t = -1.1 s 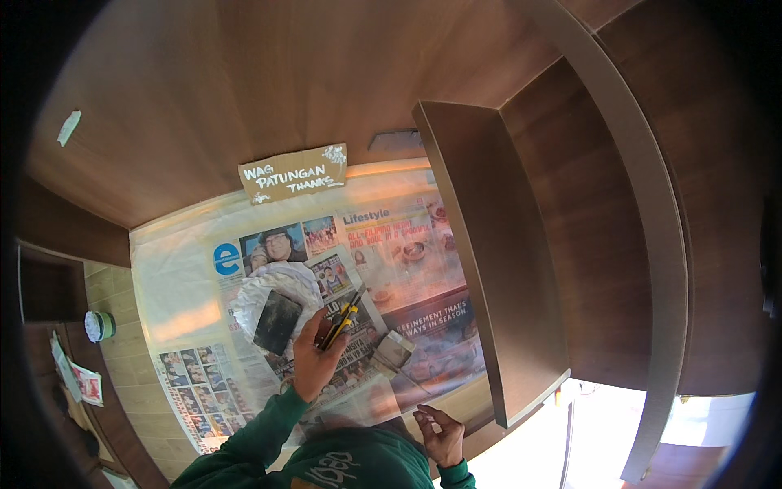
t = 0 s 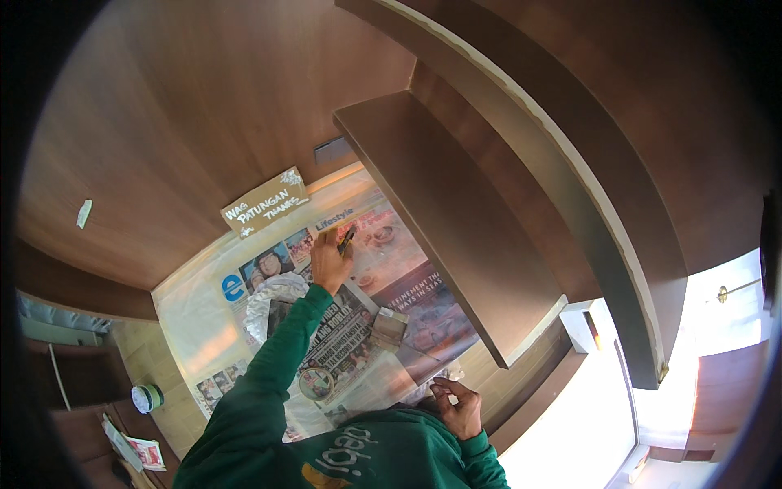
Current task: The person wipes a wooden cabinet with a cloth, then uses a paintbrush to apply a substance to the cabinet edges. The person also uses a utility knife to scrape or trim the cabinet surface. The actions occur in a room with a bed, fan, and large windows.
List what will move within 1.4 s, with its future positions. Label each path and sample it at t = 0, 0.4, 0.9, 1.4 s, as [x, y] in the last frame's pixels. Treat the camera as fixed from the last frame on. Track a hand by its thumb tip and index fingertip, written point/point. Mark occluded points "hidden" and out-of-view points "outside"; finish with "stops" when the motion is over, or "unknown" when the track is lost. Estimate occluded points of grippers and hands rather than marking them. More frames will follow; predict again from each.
yellow and black utility knife: [346, 240] [347, 249] [348, 264] [350, 282]
small white wad: [452, 399] [460, 406] [469, 416] [485, 409]
left hand: [353, 243]/[340, 224] [421, 251]/[418, 208] [398, 225]/[406, 211] [459, 338]/[477, 321]
right hand: [437, 388]/[436, 379] [445, 395]/[444, 386] [456, 404]/[456, 395] [472, 400]/[472, 391]

